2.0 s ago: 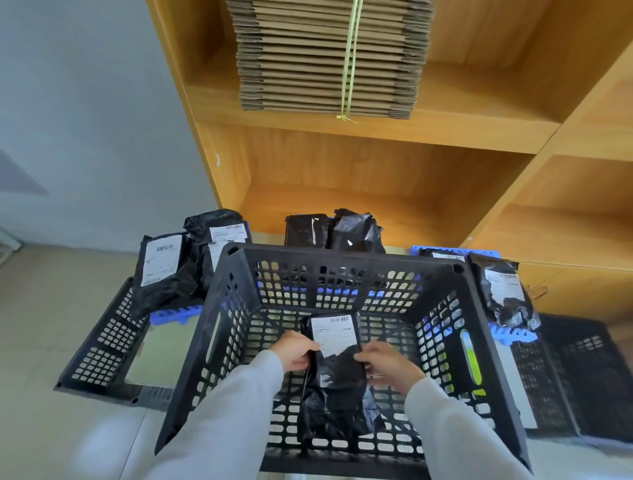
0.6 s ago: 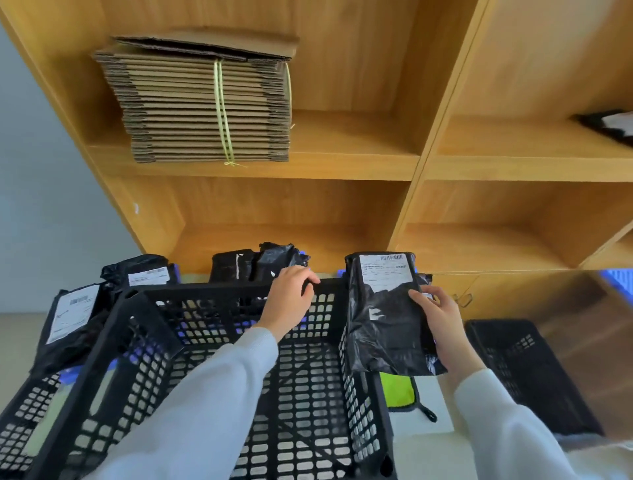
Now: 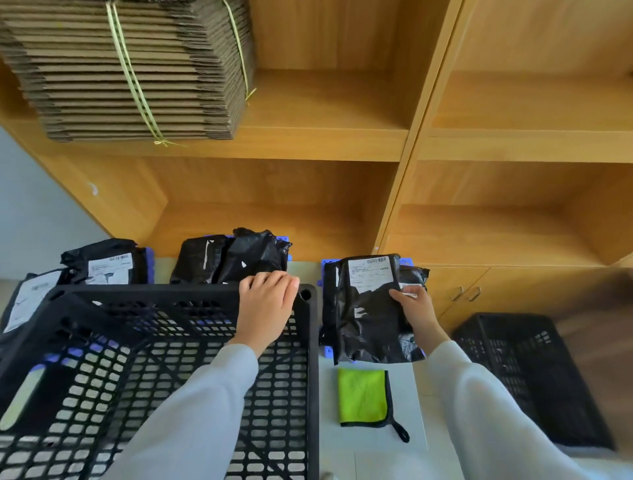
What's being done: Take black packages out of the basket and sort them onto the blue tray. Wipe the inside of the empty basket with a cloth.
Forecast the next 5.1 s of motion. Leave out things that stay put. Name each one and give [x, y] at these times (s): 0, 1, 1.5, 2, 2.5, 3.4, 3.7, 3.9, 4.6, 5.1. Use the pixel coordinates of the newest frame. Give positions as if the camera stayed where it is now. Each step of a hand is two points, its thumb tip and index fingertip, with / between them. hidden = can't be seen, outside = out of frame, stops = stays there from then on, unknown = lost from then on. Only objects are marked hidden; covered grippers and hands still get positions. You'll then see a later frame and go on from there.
black plastic package with white label: [368, 309] [353, 305] [336, 314] stops
lime green cloth with black trim: [364, 397] [364, 397] [364, 397] [364, 397] [360, 396] [343, 411] [280, 477] [296, 471] [297, 422] [301, 321]
left hand: [288, 284]/[292, 286] [289, 285]/[292, 285] [281, 322]/[283, 273] [281, 331]/[282, 273] [283, 333]/[284, 273] [276, 333]/[283, 274] [272, 332]/[282, 275] [273, 333]/[284, 275] [268, 321]/[282, 278] [270, 288]/[284, 279]
right hand: [392, 292]/[402, 293] [380, 291]/[381, 285] [373, 352]/[372, 344] [382, 431]/[389, 413] [379, 410]/[394, 412] [344, 410]/[359, 408] outside [303, 443]/[311, 447] [303, 389]/[321, 410] [305, 301]/[319, 317]

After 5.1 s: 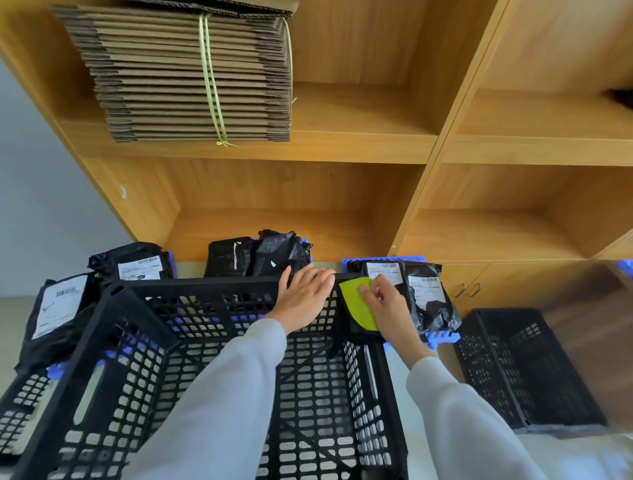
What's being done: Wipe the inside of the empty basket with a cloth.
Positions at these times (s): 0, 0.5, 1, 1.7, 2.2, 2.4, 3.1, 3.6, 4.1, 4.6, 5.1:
lime green cloth with black trim: [362, 304] [359, 297] [370, 353] [382, 405] [362, 306] [360, 292] [380, 394] [385, 431] [367, 335] [361, 295] [356, 288]
left hand: [327, 276]/[333, 270] [328, 279]/[334, 268] [331, 278]/[337, 267] [336, 282]/[340, 275] [331, 276]/[338, 272] [328, 274]/[335, 268] [332, 284]/[334, 264] [334, 295]/[338, 269] [323, 293]/[336, 268] [320, 297]/[336, 268] [293, 292]/[301, 265]
right hand: [362, 286]/[376, 300] [359, 281]/[375, 290] [370, 336]/[387, 346] [378, 377]/[398, 391] [362, 287]/[377, 299] [360, 271]/[372, 286] [378, 366]/[396, 384] [385, 400]/[402, 418] [370, 313]/[380, 326] [359, 278]/[372, 287] [359, 287]/[366, 287]

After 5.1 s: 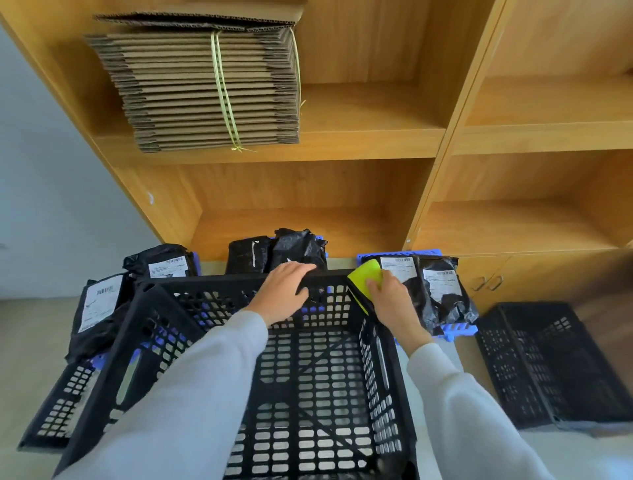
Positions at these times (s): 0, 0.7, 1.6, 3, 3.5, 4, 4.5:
lime green cloth with black trim: [367, 281] [366, 282] [341, 276] [296, 278] [213, 282] [175, 284] [249, 281]
left hand: [306, 286]/[313, 261] [182, 289]/[185, 267] [179, 284]/[177, 277] [170, 279]/[175, 278] [154, 273]/[166, 271] [154, 281]/[159, 277] [155, 295]/[157, 288]
right hand: [370, 280]/[377, 280] [367, 279]/[377, 266] [331, 273]/[336, 265] [290, 276]/[301, 269] [211, 278]/[218, 268] [177, 285]/[183, 289] [252, 279]/[253, 268]

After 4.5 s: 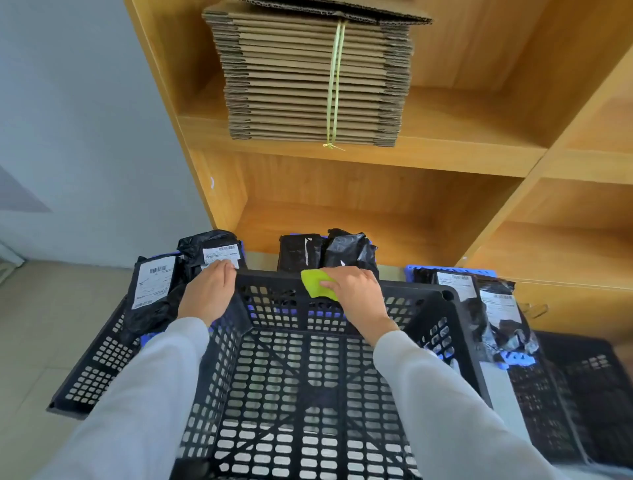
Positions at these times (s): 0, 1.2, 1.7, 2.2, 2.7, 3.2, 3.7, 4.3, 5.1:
lime green cloth with black trim: [320, 283] [315, 283] [246, 278] [283, 281] [387, 289] [393, 290] [313, 284] [236, 276] [258, 279]
left hand: [224, 285]/[226, 278] [226, 262]/[235, 273] [233, 276]/[231, 271] [218, 305]/[222, 283] [221, 265]/[225, 273] [220, 263]/[227, 273] [218, 262]/[222, 273] [212, 265]/[217, 267] [262, 286]/[271, 266]
right hand: [325, 282]/[325, 270] [317, 281]/[323, 274] [248, 279]/[253, 280] [289, 281]/[289, 268] [390, 286]/[387, 273] [397, 289]/[396, 278] [314, 280]/[316, 273] [241, 277]/[239, 280] [302, 278]/[299, 270]

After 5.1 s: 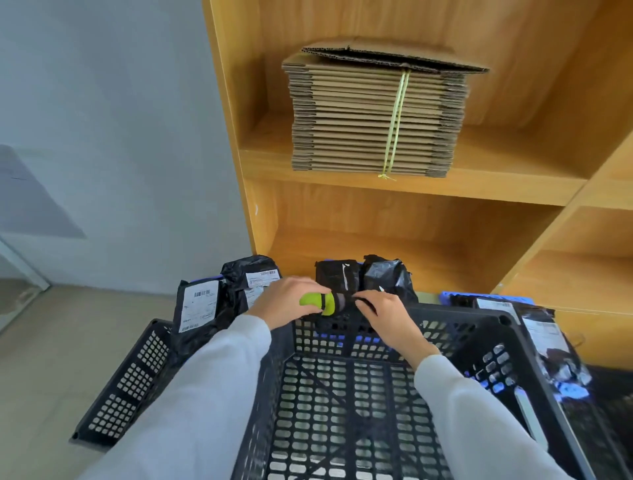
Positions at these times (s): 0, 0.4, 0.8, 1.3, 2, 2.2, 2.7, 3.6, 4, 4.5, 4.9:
lime green cloth with black trim: [318, 302] [298, 299] [282, 303] [268, 344] [243, 457] [243, 464] [259, 383] [270, 341] [252, 424] [248, 442] [266, 356]
left hand: [322, 309]/[330, 289] [301, 300]/[298, 290] [286, 296]/[280, 291] [274, 334]/[265, 327] [251, 449]/[238, 439] [247, 460]/[238, 454] [266, 369]/[254, 371] [272, 331]/[261, 330] [256, 408]/[245, 410] [253, 425]/[240, 429] [270, 344]/[257, 345]

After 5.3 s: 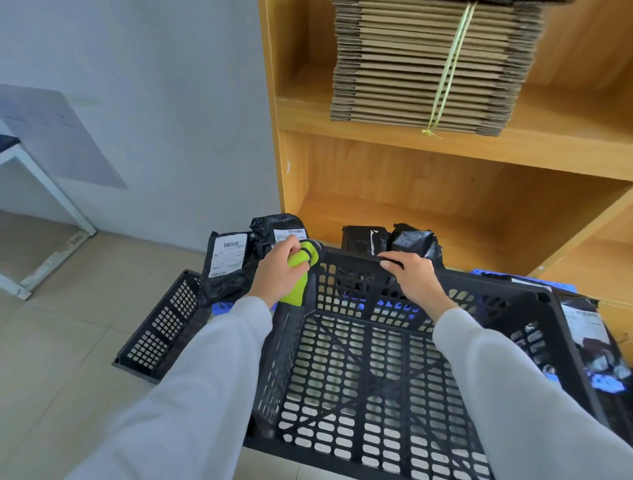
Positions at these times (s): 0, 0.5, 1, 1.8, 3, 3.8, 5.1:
lime green cloth with black trim: [300, 270] [284, 320] [263, 390] [265, 391] [315, 475] outside outside
left hand: [303, 263]/[292, 258] [289, 311]/[279, 307] [268, 381]/[256, 369] [266, 380]/[253, 384] [242, 418]/[240, 437] [257, 371]/[260, 345] [259, 374]/[265, 342]
right hand: [385, 259]/[381, 253] [386, 261]/[383, 255] [385, 265]/[385, 250] [340, 472]/[343, 449] [288, 468]/[304, 440] [336, 479]/[339, 462] outside

